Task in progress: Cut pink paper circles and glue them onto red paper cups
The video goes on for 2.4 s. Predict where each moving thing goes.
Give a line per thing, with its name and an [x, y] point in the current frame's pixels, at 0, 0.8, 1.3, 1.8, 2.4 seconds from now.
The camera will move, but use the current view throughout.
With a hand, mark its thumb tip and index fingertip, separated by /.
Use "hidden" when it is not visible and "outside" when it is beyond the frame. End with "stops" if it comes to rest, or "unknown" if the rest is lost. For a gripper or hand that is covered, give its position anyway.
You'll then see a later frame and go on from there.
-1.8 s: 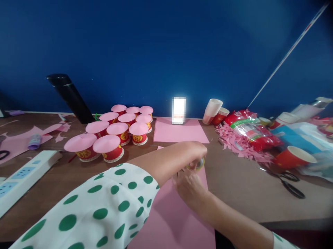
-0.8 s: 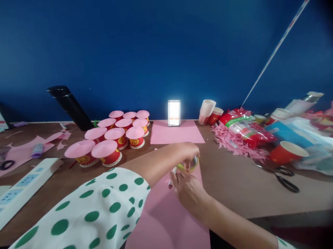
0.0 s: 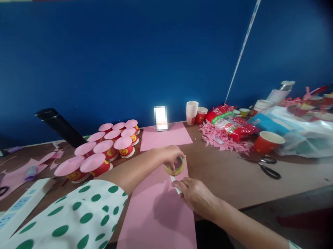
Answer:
yellow-green tape roll: [175, 166] [175, 165] [175, 164] [174, 161] [184, 148]
white pen: [176, 185] [191, 177] [199, 170] [211, 160] [223, 150]
left hand: [174, 174]/[186, 157] [175, 173]/[187, 158] [174, 171]/[188, 158] [176, 165]/[184, 150] [188, 155]/[188, 129]
right hand: [181, 191]/[174, 188] [193, 179]/[186, 176] [200, 170]/[195, 170] [213, 161]/[208, 158] [230, 163]/[226, 152]

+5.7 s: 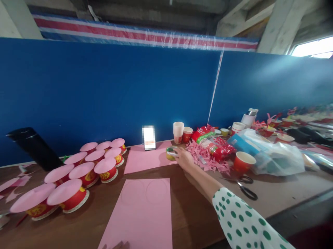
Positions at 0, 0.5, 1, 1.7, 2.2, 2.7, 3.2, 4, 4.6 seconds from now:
white pen: [173, 154] [185, 151] [187, 168] outside outside outside outside outside outside
pink paper sheet with traced circles: hidden hidden [129, 225] outside stops
right hand: [175, 155]/[174, 150] [188, 155]/[188, 152] [175, 173]/[176, 169] outside outside outside outside outside outside

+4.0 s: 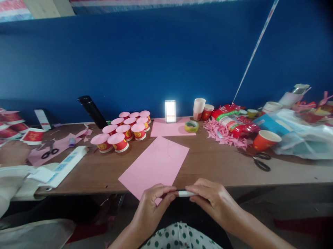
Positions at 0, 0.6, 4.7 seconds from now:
white pen: [185, 194] [188, 204] [212, 149]
black-handled scissors: [258, 160] [258, 160] [225, 195]
reddish pen cap: [174, 194] hidden [200, 143]
left hand: [174, 194]/[179, 193] [178, 202]/[182, 206] [167, 184]/[169, 191]
right hand: [193, 197]/[184, 193] [194, 209]/[187, 208] [224, 203]/[218, 191]

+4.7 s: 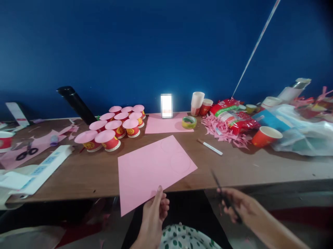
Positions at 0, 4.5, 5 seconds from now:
pink paper sheet with traced circles: [153, 171] hidden [157, 177]

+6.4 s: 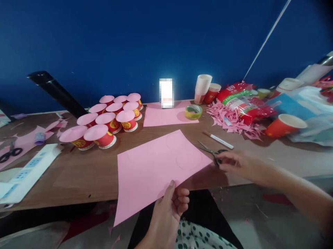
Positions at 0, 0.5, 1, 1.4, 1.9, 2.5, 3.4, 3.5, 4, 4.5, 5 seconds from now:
pink paper sheet with traced circles: [158, 169] [169, 167] [178, 173] [180, 157] [161, 128] [169, 168] [169, 149] [168, 149] [169, 147] stops
black-handled scissors: [214, 154] [228, 162] stops
left hand: [176, 181]/[180, 184] [206, 245]/[206, 228] [165, 118]/[167, 118] [161, 104]/[164, 109] unknown
right hand: [220, 167]/[213, 160] [200, 167]/[196, 160] [209, 166]/[205, 165] [215, 145]/[211, 138] [219, 127]/[214, 124] [208, 190]/[200, 181] [196, 153]/[201, 160] [196, 152]/[202, 160] [194, 148]/[197, 152] [194, 148]/[194, 146] [194, 148]/[194, 145]

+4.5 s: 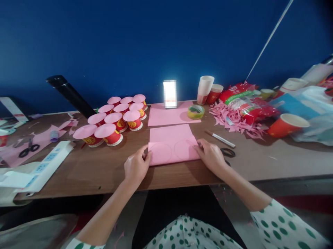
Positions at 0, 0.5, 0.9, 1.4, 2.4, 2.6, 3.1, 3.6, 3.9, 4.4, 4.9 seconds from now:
left hand: [150, 152]/[148, 146] [151, 152]/[149, 146] [151, 151]/[149, 145] [152, 152]/[150, 146] [152, 154]/[153, 147] [153, 154]/[156, 148] [165, 158]/[181, 157] [166, 159]/[183, 163] [163, 161]/[178, 164] [139, 174]/[155, 170] [171, 182]/[173, 168]

